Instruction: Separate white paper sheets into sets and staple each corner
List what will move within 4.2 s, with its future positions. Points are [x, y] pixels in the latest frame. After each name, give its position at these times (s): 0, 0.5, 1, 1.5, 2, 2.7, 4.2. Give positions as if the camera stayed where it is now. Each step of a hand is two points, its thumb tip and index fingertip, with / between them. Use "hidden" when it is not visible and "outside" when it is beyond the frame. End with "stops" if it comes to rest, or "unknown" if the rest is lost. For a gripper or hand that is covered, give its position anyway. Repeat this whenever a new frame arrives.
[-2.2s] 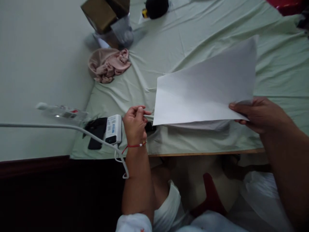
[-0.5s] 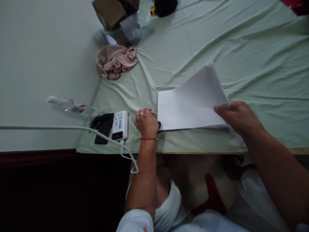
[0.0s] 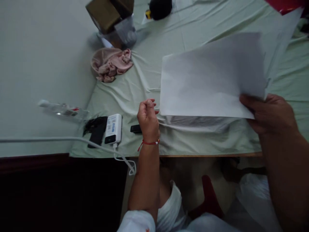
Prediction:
stack of white paper sheets: [212, 81] [220, 89] [233, 83] [244, 76] [221, 96] [226, 96] [234, 92]
left hand: [149, 99]/[154, 101] [178, 104]/[177, 110] [180, 99]/[180, 106] [187, 103]/[178, 111] unknown
right hand: [236, 99]/[246, 97] [258, 91]/[258, 97] [271, 88]/[271, 95] [275, 84]/[282, 93] [256, 97]/[257, 98] [262, 96]/[263, 95] [268, 100]/[278, 92]

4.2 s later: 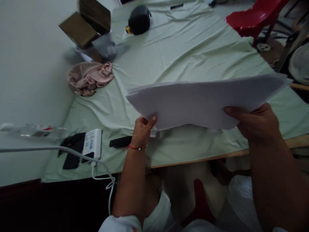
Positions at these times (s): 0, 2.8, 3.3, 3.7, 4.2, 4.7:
stack of white paper sheets: [198, 103] [192, 108] [192, 115] [196, 112] [192, 118] [192, 107]
left hand: [158, 116]/[156, 112] [156, 124]/[154, 123] [157, 125]/[154, 128] unknown
right hand: [223, 109]/[231, 102] [213, 115]/[218, 112] [208, 123]/[210, 115] [216, 117]/[219, 108] [210, 122]/[215, 114] [214, 112]/[217, 117]

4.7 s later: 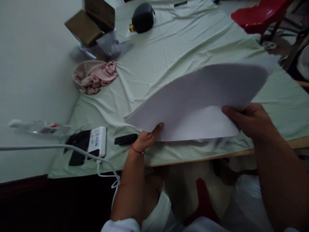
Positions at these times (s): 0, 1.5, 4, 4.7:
stack of white paper sheets: [198, 105] [193, 89] [189, 101] [168, 116]
left hand: [164, 124]/[164, 125] [169, 121]/[162, 128] [122, 115]/[120, 120] [119, 123]/[120, 123]
right hand: [221, 110]/[224, 115] [220, 113]/[221, 111] [207, 118]/[215, 117] [185, 125]/[192, 126]

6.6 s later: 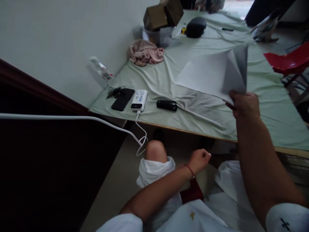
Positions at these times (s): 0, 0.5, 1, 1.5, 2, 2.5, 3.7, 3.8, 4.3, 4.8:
stack of white paper sheets: [215, 75] [228, 95] [221, 89] [207, 85] [217, 83] hidden [219, 93] [217, 93] [223, 88] [224, 86]
right hand: [228, 93]/[232, 92] [232, 110]/[237, 112] [228, 105]/[232, 109] [221, 96]/[224, 99] [232, 93]/[234, 98] unknown

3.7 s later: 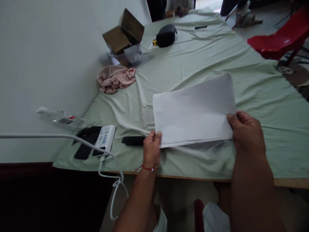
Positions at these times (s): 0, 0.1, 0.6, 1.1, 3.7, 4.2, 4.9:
stack of white paper sheets: [194, 114] [192, 115] [196, 109] [197, 106] [185, 113] [186, 111] [169, 105]
left hand: [163, 130]/[161, 131] [160, 129]/[159, 133] [161, 129]/[159, 136] [159, 126]/[157, 135] [168, 135]/[164, 131] [167, 135]/[162, 134] [158, 135]/[153, 133]
right hand: [224, 114]/[226, 115] [223, 115]/[225, 115] [226, 114]/[230, 113] [224, 114]/[229, 113] [213, 127]/[218, 128] [220, 113]/[225, 126] [210, 118]/[212, 125]

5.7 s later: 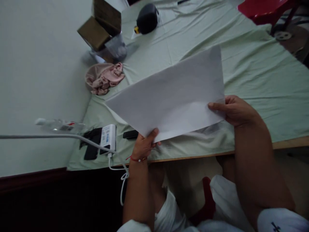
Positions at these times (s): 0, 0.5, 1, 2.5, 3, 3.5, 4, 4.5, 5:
stack of white paper sheets: [174, 97] [179, 101] [179, 100] hidden [188, 81] [176, 108] [186, 92] [191, 89] [185, 92]
left hand: [160, 128]/[154, 127] [156, 125]/[155, 126] [120, 131]/[123, 131] [134, 130]/[132, 124] [124, 129]/[131, 122] [148, 122]/[149, 126] [157, 122]/[157, 123] [161, 120]/[158, 123] [146, 120]/[153, 120]
right hand: [207, 106]/[208, 106] [201, 107]/[208, 109] [200, 108]/[207, 109] unknown

